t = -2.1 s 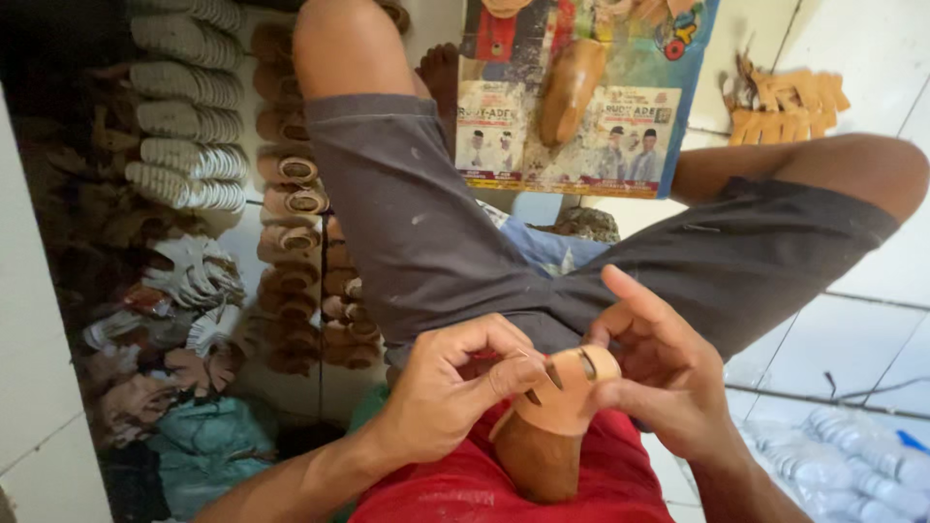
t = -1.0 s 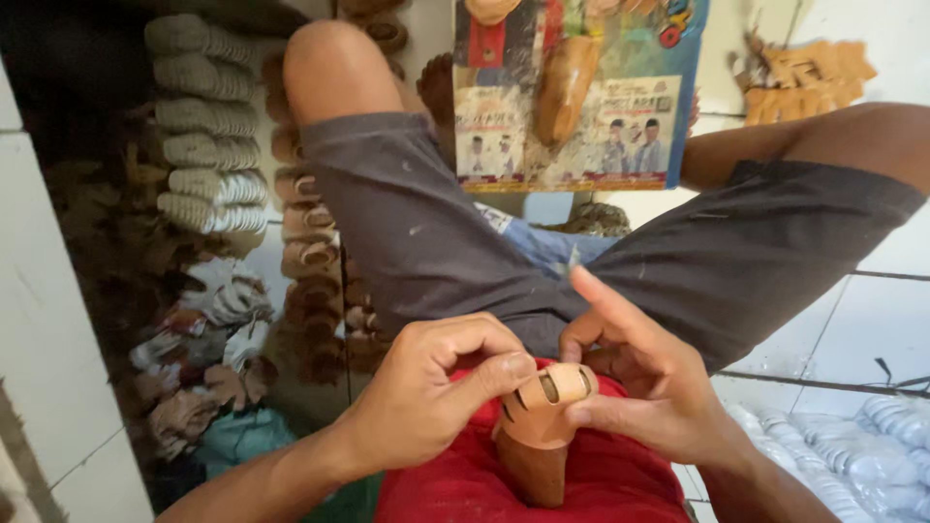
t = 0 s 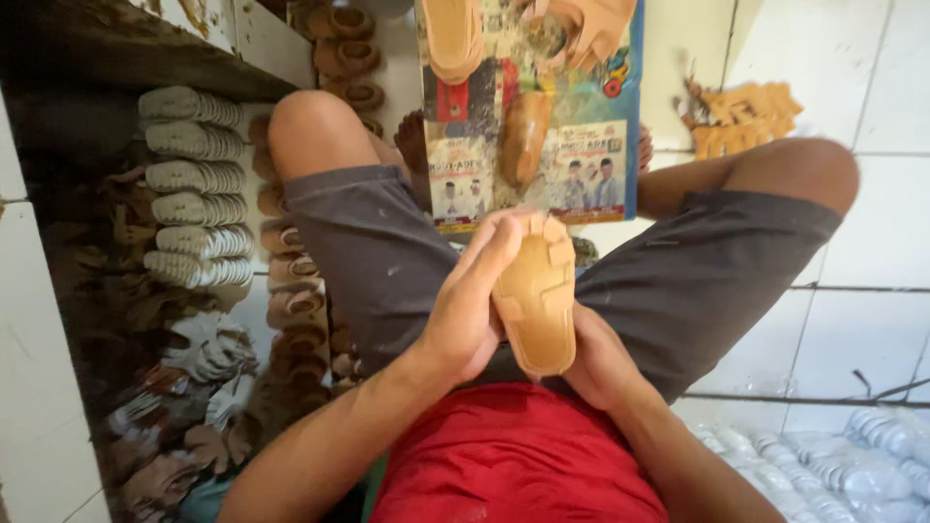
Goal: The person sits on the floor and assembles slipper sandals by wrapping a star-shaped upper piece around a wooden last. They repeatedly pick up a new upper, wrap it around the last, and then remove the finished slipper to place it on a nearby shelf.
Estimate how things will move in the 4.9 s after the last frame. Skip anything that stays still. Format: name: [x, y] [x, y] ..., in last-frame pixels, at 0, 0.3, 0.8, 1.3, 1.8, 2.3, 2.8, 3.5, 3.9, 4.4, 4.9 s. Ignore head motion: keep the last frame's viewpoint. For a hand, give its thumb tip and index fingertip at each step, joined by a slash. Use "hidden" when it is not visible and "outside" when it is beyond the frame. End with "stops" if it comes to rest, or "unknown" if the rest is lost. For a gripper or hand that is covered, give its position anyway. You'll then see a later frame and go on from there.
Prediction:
wooden last with tan sandal upper: [535, 295] [558, 271] [558, 212] [538, 206] [544, 162] [533, 168] [527, 176] [555, 166] stops
tan Y-shaped heel strap: hidden hidden hidden hidden hidden hidden [844, 159] [658, 261] [612, 278] [606, 254] [604, 258]
left hand: [498, 231]/[532, 220] [540, 187]/[583, 194] [597, 305]/[518, 167] [549, 253]/[511, 163] [550, 178]/[525, 134] [557, 179]/[523, 120] [553, 178]/[523, 118] [606, 203]/[639, 205] [556, 251]/[571, 222] [569, 274]/[583, 233] [613, 303]/[628, 240]
right hand: [555, 299]/[519, 309] [570, 287]/[537, 276] [557, 276]/[607, 234] [556, 296]/[599, 242] [761, 253]/[788, 240] [821, 126]/[845, 126] [853, 123]/[856, 137] [707, 293]/[693, 259] [656, 313]/[668, 259] [616, 291]/[666, 227] [633, 280]/[634, 265]

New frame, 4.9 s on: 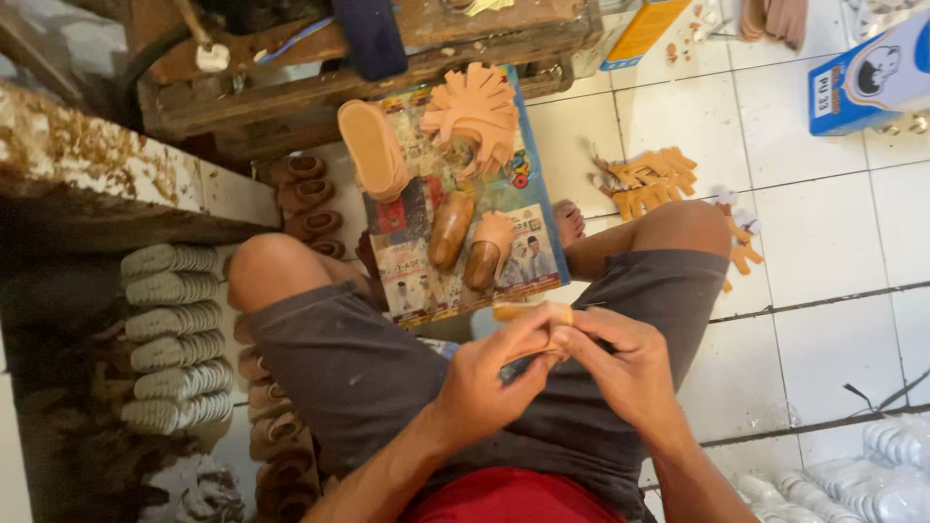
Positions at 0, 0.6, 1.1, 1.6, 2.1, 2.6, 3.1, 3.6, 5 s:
wooden last with tan sandal upper: [488, 250] [499, 262] [453, 303] [459, 304] [432, 271] [439, 282] [446, 295] [449, 303] [444, 316]
tan Y-shaped heel strap: [532, 323] [593, 259] [500, 248] [507, 239] [483, 300] [485, 304] [493, 314] [496, 320] [482, 332]
left hand: [546, 361]/[543, 303] [515, 258]/[504, 219] [452, 288]/[454, 265] [449, 300]/[455, 268] [424, 273]/[421, 249] [466, 316]/[438, 264] [467, 322]/[432, 273] [466, 331]/[437, 281] [449, 337]/[434, 291]
right hand: [565, 337]/[563, 323] [593, 296]/[588, 291] [524, 273]/[514, 277] [551, 259]/[524, 266] [503, 332]/[510, 301] [483, 341]/[490, 287] [492, 346]/[499, 295] [496, 345]/[502, 297] [484, 365]/[492, 310]

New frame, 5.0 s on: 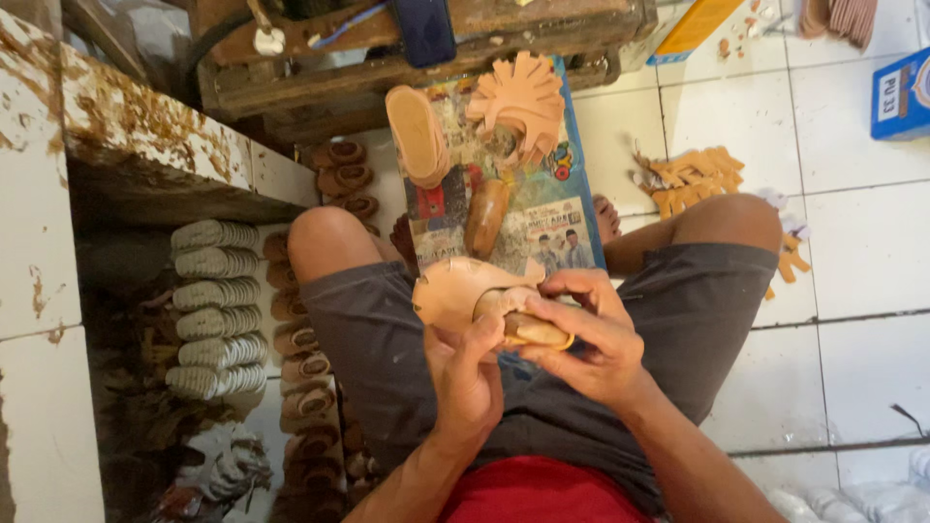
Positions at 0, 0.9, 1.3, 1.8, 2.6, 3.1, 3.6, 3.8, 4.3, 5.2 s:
wooden last with tan sandal upper: [485, 301] [511, 243] [541, 218] [395, 276] [392, 288] [384, 295] [396, 295] [404, 309] [416, 312] [415, 334]
tan Y-shaped heel strap: [523, 318] [541, 281] [556, 264] [388, 262] [380, 286] [373, 283] [386, 287] [396, 303] [401, 320] [409, 337]
left hand: [491, 320]/[477, 275] [538, 288]/[504, 265] [545, 281]/[516, 264] [393, 295]/[383, 284] [383, 293]/[371, 288] [377, 292]/[376, 281] [397, 328]/[380, 296] [402, 340]/[379, 296] [400, 354]/[386, 341] [403, 366]/[385, 352]
right hand: [522, 352]/[535, 296] [574, 277]/[563, 244] [589, 266]/[566, 249] [414, 297]/[398, 272] [393, 251]/[379, 241] [386, 285]/[390, 273] [402, 318]/[389, 226] [410, 335]/[402, 262] [412, 319]/[395, 277] [439, 341]/[405, 319]

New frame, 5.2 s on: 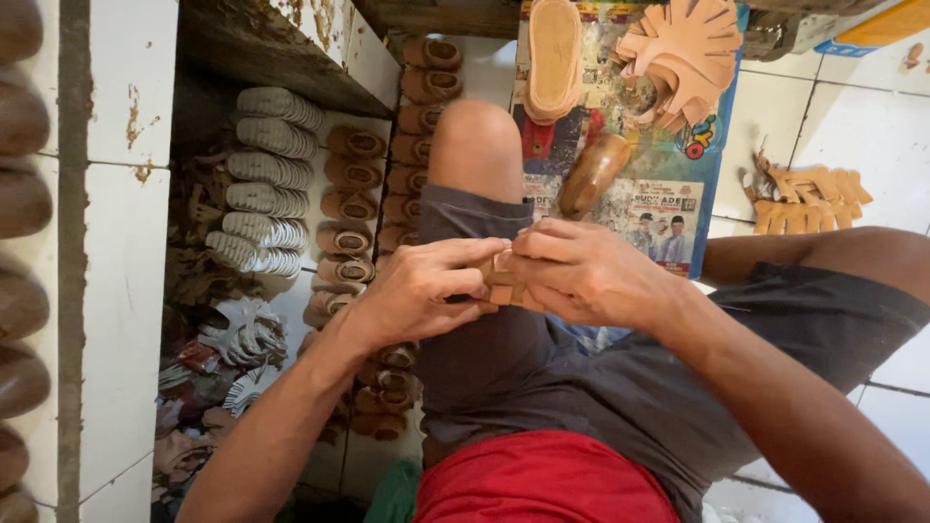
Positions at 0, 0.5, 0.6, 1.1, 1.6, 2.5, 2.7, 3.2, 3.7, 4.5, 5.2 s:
wooden last with tan sandal upper: [506, 283] [566, 232] [589, 212] [634, 218] [617, 237] [543, 237] [536, 243] [562, 215] [560, 214] [568, 240] [576, 257]
tan Y-shaped heel strap: [498, 285] [522, 250] [542, 247] [603, 270] [598, 285] [517, 262] [509, 275] [566, 256] [564, 221] [569, 238] [583, 258]
left hand: [479, 312]/[468, 293] [520, 279]/[505, 269] [561, 265]/[516, 266] [597, 278]/[609, 172] [594, 280]/[589, 199] [520, 190]/[595, 194] [509, 200]/[586, 209] [531, 188]/[582, 160] [534, 179]/[558, 169] [544, 205]/[576, 203] [555, 221]/[561, 199]
right hand: [529, 299]/[505, 267] [639, 217]/[645, 192] [631, 257]/[622, 198] [624, 266]/[600, 218] [614, 278]/[598, 230] [653, 291]/[662, 252] [633, 304]/[638, 270] [631, 300]/[644, 261] [619, 292]/[622, 263] [575, 310]/[637, 226] [586, 302]/[625, 237]

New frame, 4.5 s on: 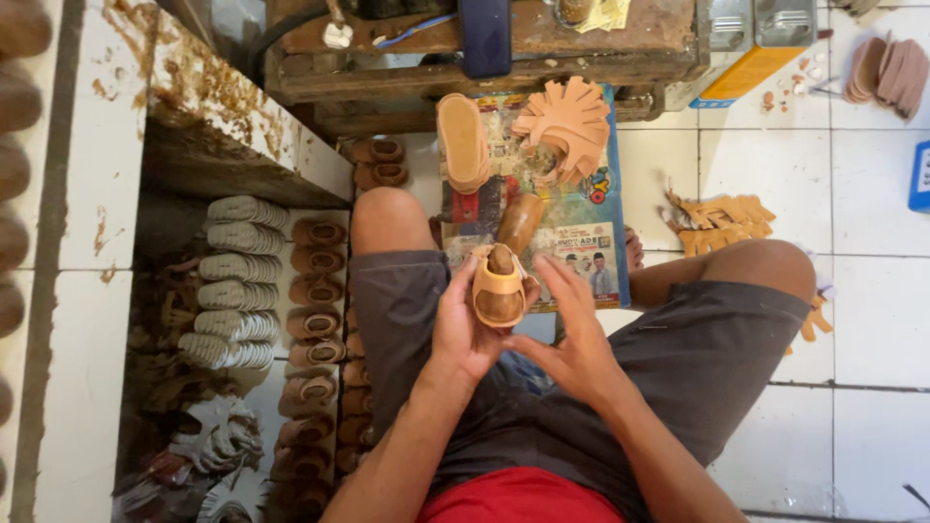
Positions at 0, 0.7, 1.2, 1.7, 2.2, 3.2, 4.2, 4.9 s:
wooden last with tan sandal upper: [498, 285] [506, 298] [560, 263] [553, 262] [546, 260] [377, 302] [390, 292] [401, 289]
tan Y-shaped heel strap: [498, 283] [511, 298] [562, 309] [549, 316] [545, 310] [371, 299] hidden hidden
left hand: [472, 258]/[499, 253] [479, 269]/[484, 251] [504, 298]/[505, 232] [521, 332]/[503, 231] [460, 304]/[501, 220] [396, 329]/[372, 286] [397, 328]/[358, 313] [401, 328]/[367, 314]
right hand: [509, 345]/[540, 261] [521, 337]/[534, 272] [564, 346]/[555, 257] [543, 352]/[545, 264] [535, 344]/[539, 255] [394, 295]/[383, 277] [395, 300]/[387, 274] [403, 303]/[405, 277]

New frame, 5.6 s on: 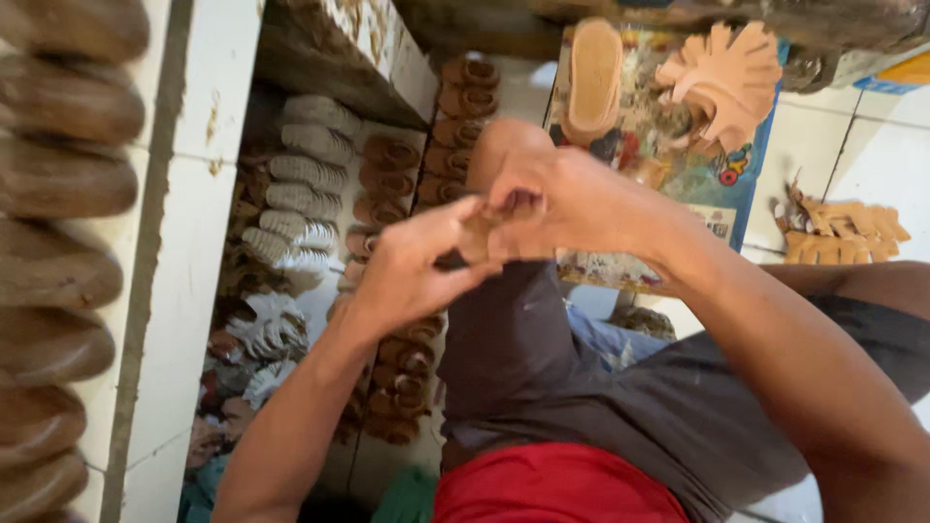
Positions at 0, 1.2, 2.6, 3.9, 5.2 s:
wooden last with tan sandal upper: [501, 232] [519, 223] [526, 236] [666, 228] [634, 253]
tan Y-shaped heel strap: hidden [496, 234] [496, 245] [636, 290] [619, 296]
left hand: [491, 268]/[464, 247] [489, 261]/[474, 211] [505, 282]/[467, 258] [641, 294]/[631, 205] [612, 251]/[617, 198]
right hand: [506, 244]/[505, 207] [514, 225]/[508, 181] [573, 249]/[566, 220] [650, 291]/[656, 214] [656, 263]/[646, 217]

